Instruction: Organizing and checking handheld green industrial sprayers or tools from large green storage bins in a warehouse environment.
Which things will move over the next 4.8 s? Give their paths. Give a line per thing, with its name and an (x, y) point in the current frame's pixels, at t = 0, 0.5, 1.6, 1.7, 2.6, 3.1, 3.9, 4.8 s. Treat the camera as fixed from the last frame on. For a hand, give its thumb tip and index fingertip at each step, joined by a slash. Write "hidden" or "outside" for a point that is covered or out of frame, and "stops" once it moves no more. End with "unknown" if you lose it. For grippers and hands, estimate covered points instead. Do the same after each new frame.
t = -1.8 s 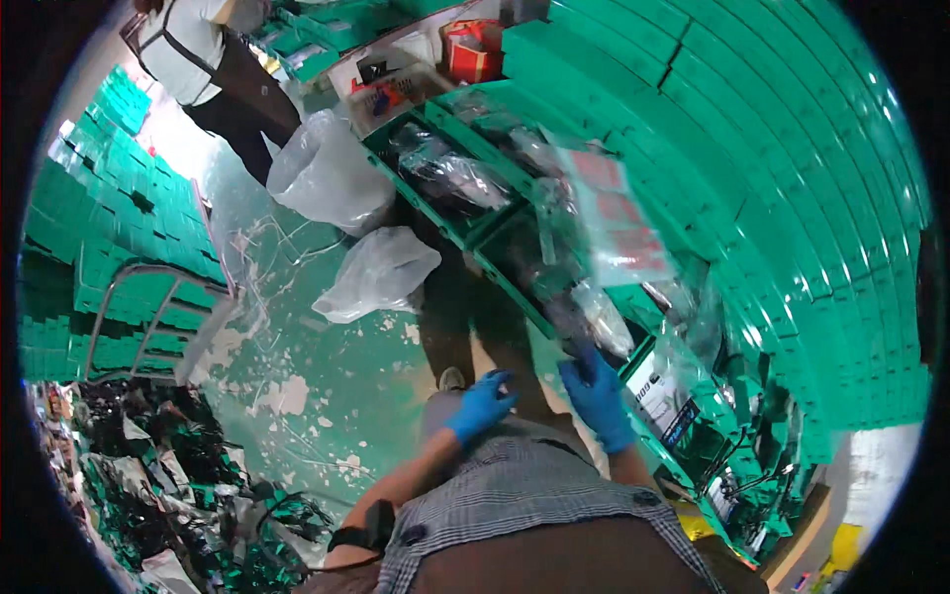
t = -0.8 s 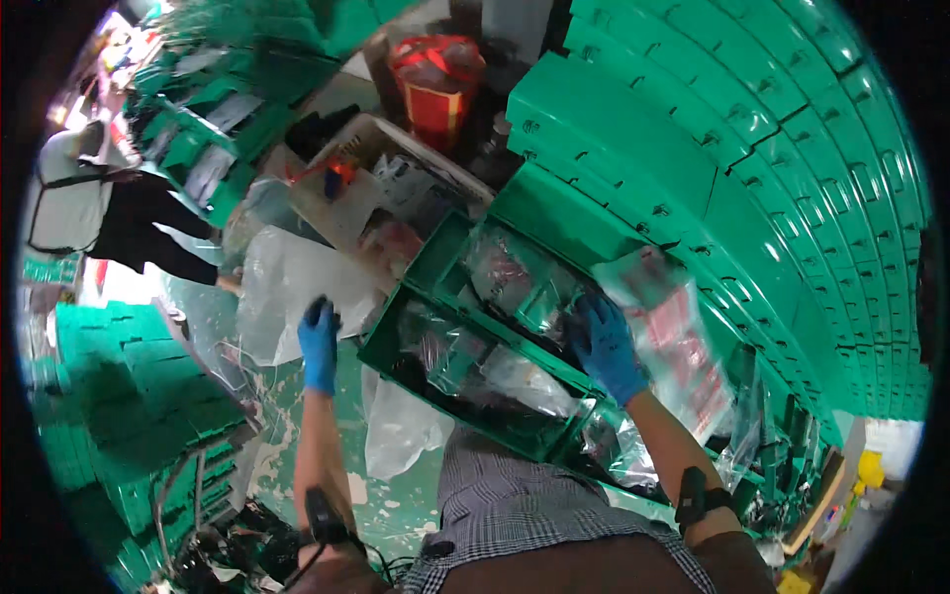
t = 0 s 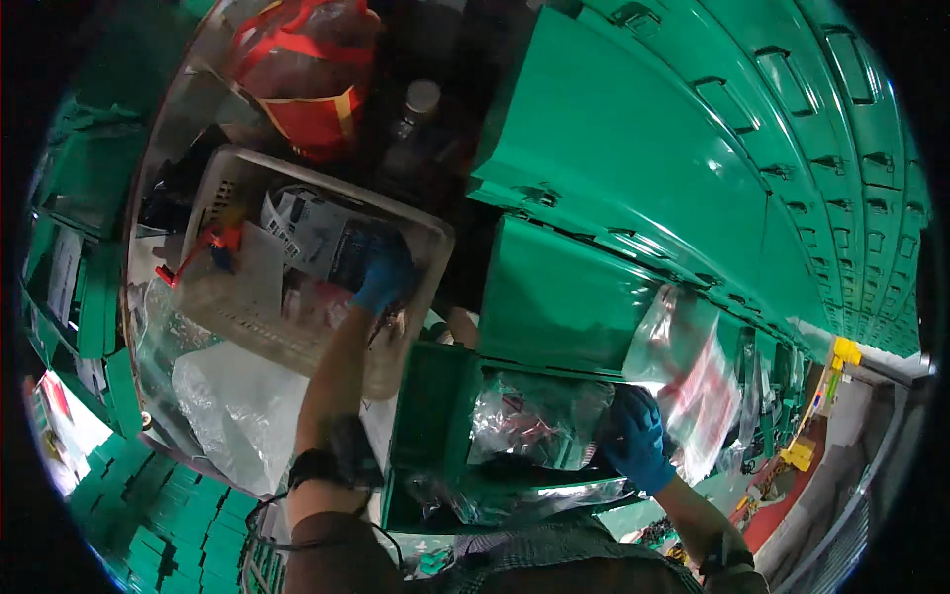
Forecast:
green corded power tool: hidden hidden (790, 485) (790, 485) (784, 443) (786, 457) (777, 468) (759, 460)
bubble wrap sleeve: hidden hidden hidden hidden (770, 357) (790, 374) (816, 401) (775, 420)
yellow rubber band: hidden hidden (739, 503) (740, 502) hidden hidden (822, 412) (780, 417)
left hand: (408, 265)/(407, 248) (410, 256)/(414, 244) (721, 500)/(732, 493) (720, 500)/(732, 493) (767, 385)/(764, 379) (790, 397)/(790, 395) (800, 427)/(804, 422) (759, 450)/(759, 445)
right hand: (607, 437)/(615, 402) (605, 434)/(612, 400) (736, 512)/(756, 509) (737, 512)/(757, 510) (762, 470)/(755, 461) (755, 488)/(759, 470) (809, 431)/(821, 424) (770, 467)/(758, 464)

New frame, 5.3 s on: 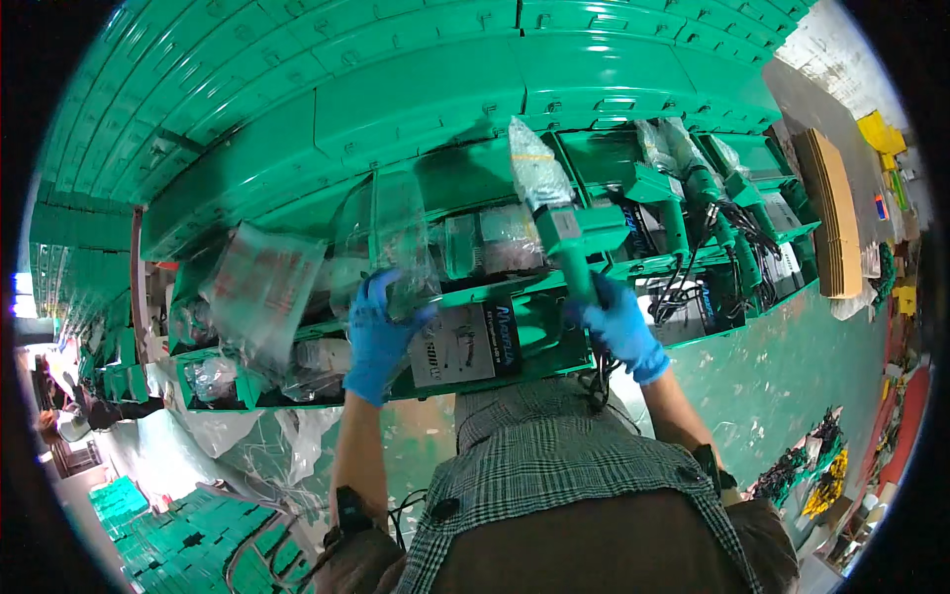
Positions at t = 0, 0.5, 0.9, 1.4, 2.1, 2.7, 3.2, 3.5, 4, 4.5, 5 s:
green corded power tool: (563, 226) (559, 212) (559, 212) (570, 204) (613, 279) (613, 284) (615, 227) (620, 218) (633, 217) (549, 252) (479, 414)
bubble wrap sleeve: (537, 169) (546, 168) (546, 168) (558, 166) (554, 191) (548, 203) (574, 140) (584, 112) (587, 139) (509, 191) (475, 352)
yellow rubber band: (534, 157) hidden hidden hidden hidden hidden (559, 127) (564, 124) (573, 119) hidden hidden
clear plastic bag: (386, 245) (429, 256) (437, 228) (423, 196) (542, 171) (521, 177) (590, 148) (609, 120) (649, 231) (572, 259) (498, 423)
left hand: (421, 300)/(406, 278) (404, 251)/(405, 242) (414, 287)/(421, 274) (391, 237)/(366, 203) (513, 254)/(546, 193) (500, 240)/(512, 182) (591, 260)/(581, 179) (582, 217)/(607, 121) (648, 385)/(687, 359) (546, 281)/(569, 253) (455, 450)/(463, 417)
right hand: (571, 308)/(572, 291) (464, 298)/(491, 233) (463, 248)/(476, 258) (580, 261)/(570, 269) (651, 384)/(633, 352) (653, 385)/(638, 343) (627, 348)/(652, 286) (634, 344)/(667, 278) (651, 313)/(648, 287) (628, 382)/(615, 323) (613, 481)/(588, 466)

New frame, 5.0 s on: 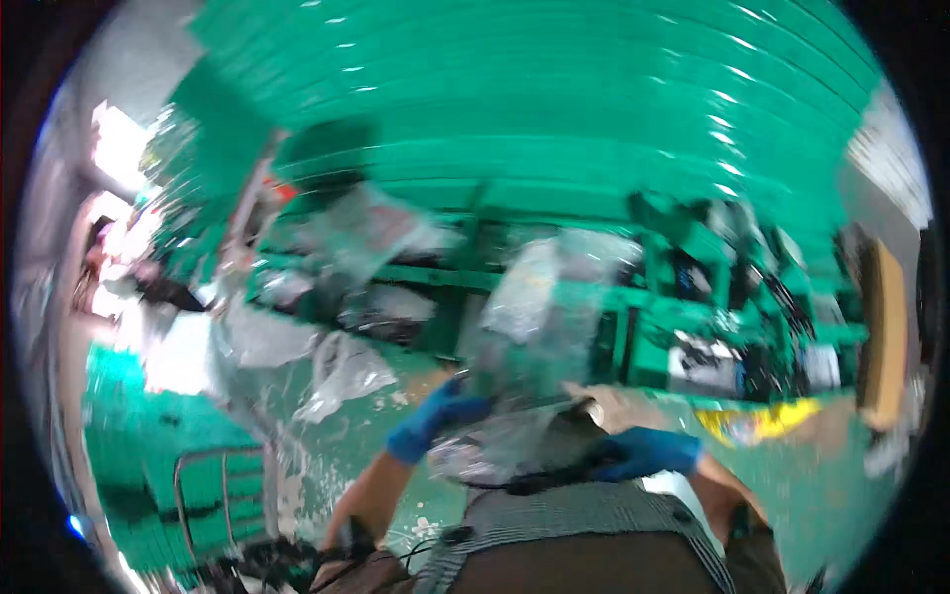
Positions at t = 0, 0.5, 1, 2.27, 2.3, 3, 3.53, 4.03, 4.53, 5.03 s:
green corded power tool: (508, 353) (519, 359) (531, 320) (524, 330) (524, 330) (520, 324) (520, 324) (520, 324) hidden hidden
bubble wrap sleeve: (524, 290) (563, 329) (591, 331) (582, 330) (582, 329) (590, 336) (590, 336) (590, 336) hidden hidden
clear plastic bag: (520, 364) (522, 361) (543, 324) (544, 332) (544, 332) (519, 329) (519, 329) (519, 329) hidden hidden
clear plastic bag: hidden hidden hidden hidden hidden (379, 242) (412, 221) (481, 228) (629, 251) (661, 222)
left hand: (473, 389)/(492, 372) (468, 377)/(495, 369) (493, 334)/(500, 321) (496, 359)/(493, 322) (495, 358)/(492, 322) (373, 243)/(373, 244) (414, 241)/(418, 237) (496, 260)/(494, 246) (599, 279)/(622, 247) (669, 244)/(641, 208)
right hand: (598, 480)/(581, 463) (533, 449)/(533, 420) (553, 365)/(553, 344) (541, 370)/(550, 367) (543, 369)/(554, 368) (551, 313)/(577, 283) (462, 224)/(475, 218) (524, 249)/(542, 243) (682, 324)/(703, 290) (799, 303)/(803, 304)

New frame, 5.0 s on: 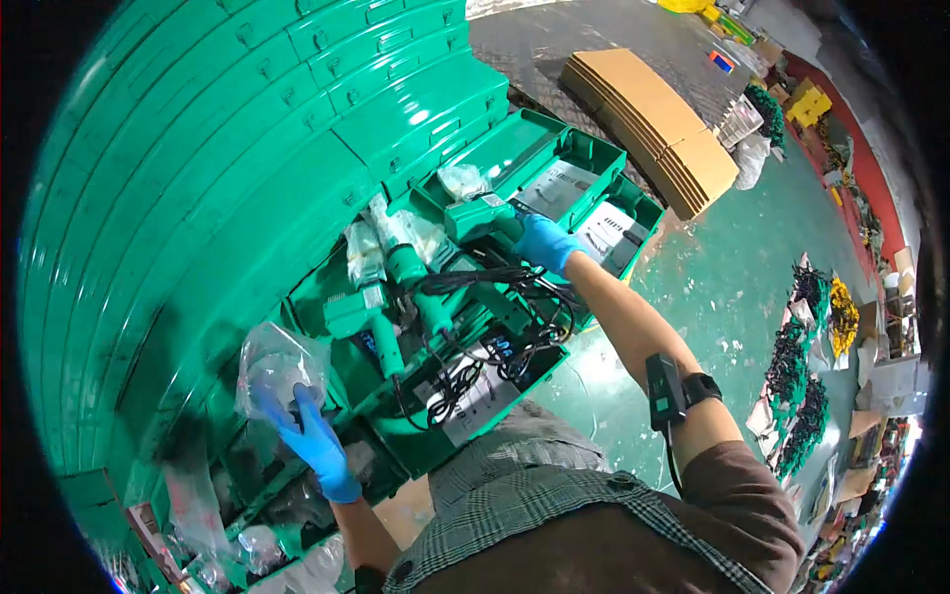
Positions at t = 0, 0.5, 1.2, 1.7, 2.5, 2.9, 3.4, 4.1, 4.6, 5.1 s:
green corded power tool: (475, 215) (507, 201) (616, 262) (601, 246) (612, 166) (599, 168) (591, 141) (601, 124) (608, 146) (533, 166)
clear plastic bag: (282, 371) (370, 205) (642, 160) (596, 113) (395, 205) (470, 143) (602, 82) (595, 77) (641, 133) (560, 161)
left hand: (301, 388)/(260, 376) (367, 246)/(351, 227) (603, 209)/(563, 179) (558, 201)/(516, 155) (424, 176)/(384, 165) (436, 176)/(420, 123) (557, 153)/(562, 90) (586, 175)/(558, 108) (645, 264)/(658, 235) (532, 210)/(533, 196)
right hand: (509, 237)/(519, 227) (591, 242)/(551, 257) (639, 262)/(606, 268) (666, 308)/(627, 293) (648, 227)/(628, 210) (640, 228)/(616, 219) (624, 215)/(620, 170) (631, 201)/(614, 168) (632, 209)/(609, 193) (641, 291)/(617, 251)

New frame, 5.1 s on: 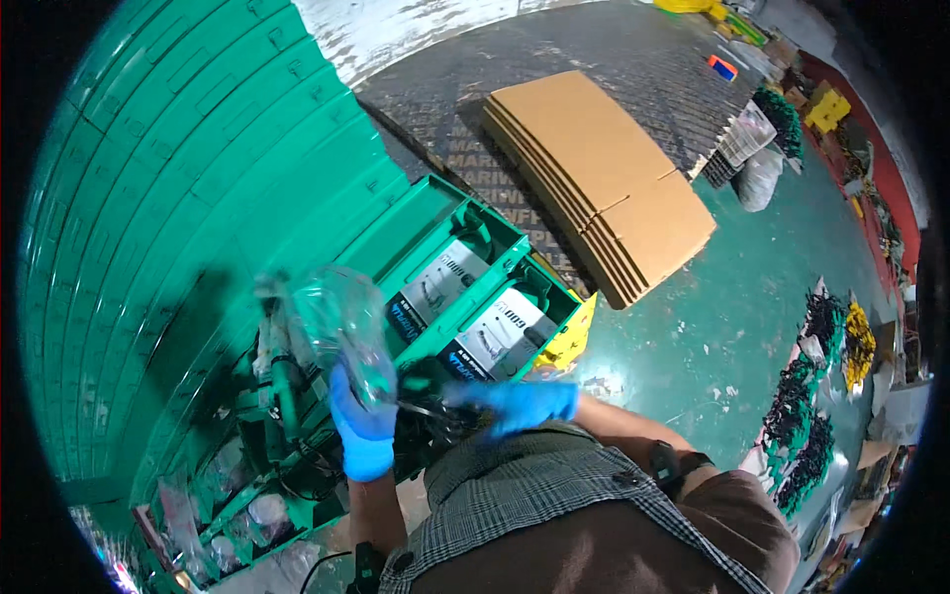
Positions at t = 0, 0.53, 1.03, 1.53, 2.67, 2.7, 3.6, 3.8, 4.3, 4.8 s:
green corded power tool: (334, 319) (424, 322) (424, 295) (433, 274) (415, 291) stops
clear plastic bag: (338, 327) (420, 340) (425, 288) (447, 260) (422, 282) stops
clear plastic bag: hidden hidden hidden hidden hidden hidden hidden (209, 561) (180, 552) (208, 507)
left hand: (335, 367)/(350, 341) (395, 365)/(398, 314) (414, 336)/(381, 280) (400, 308)/(391, 283) (403, 526)/(390, 523) (402, 527)/(391, 523) (251, 589)/(250, 590) (230, 583)/(229, 576) (203, 563)/(200, 556) (240, 531)/(243, 526)
right hand: (478, 438)/(446, 397) (531, 429)/(508, 412) (461, 293)/(442, 292) (453, 317)/(441, 289) (435, 377)/(414, 362) (413, 413)/(387, 402) (248, 523)/(232, 512) (249, 520)/(242, 507) (220, 535)/(221, 529) (223, 509)/(219, 476)

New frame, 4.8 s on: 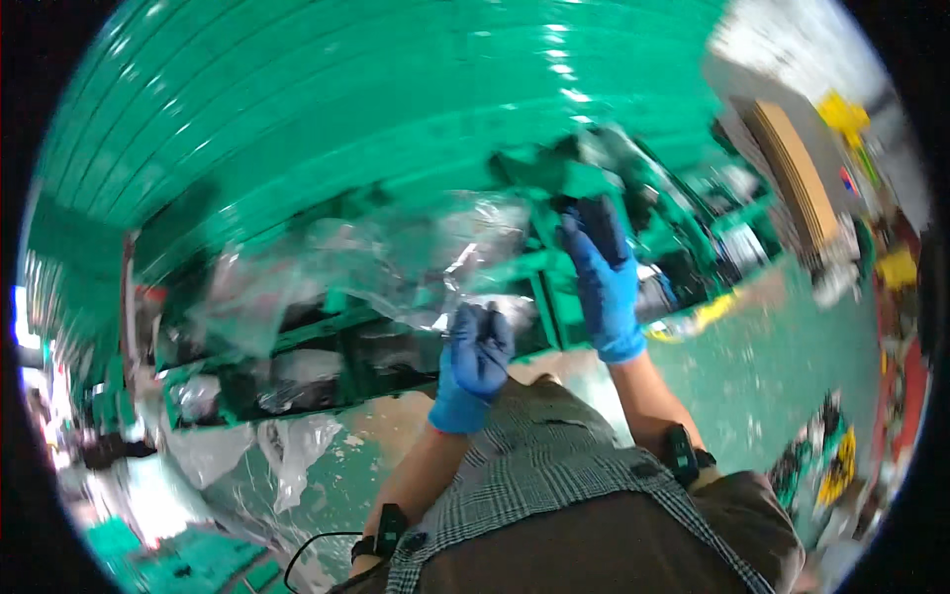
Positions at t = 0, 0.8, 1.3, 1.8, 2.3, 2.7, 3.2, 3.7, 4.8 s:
green corded power tool: hidden (680, 205) (680, 205) (698, 170) (751, 222) (753, 203) (757, 205) (760, 186) (763, 171)
clear plastic bag: (416, 260) (571, 239) (545, 205) (597, 177) (656, 105) (740, 120) (648, 106) (708, 112) (775, 149)
left hand: (461, 314)/(474, 307) (596, 292)/(585, 267) (515, 247)/(520, 207) (622, 224)/(588, 199) (666, 137)/(650, 90) (734, 143)/(712, 122) (638, 108)/(624, 73) (683, 123)/(707, 77) (787, 212)/(797, 193)
right hand: (580, 239)/(599, 199) (609, 265)/(607, 259) (682, 235)/(686, 217) (741, 208)/(729, 208) (805, 256)/(786, 262) (792, 248)/(781, 253) (801, 254)/(770, 245) (799, 234)/(781, 216) (793, 221)/(778, 202)

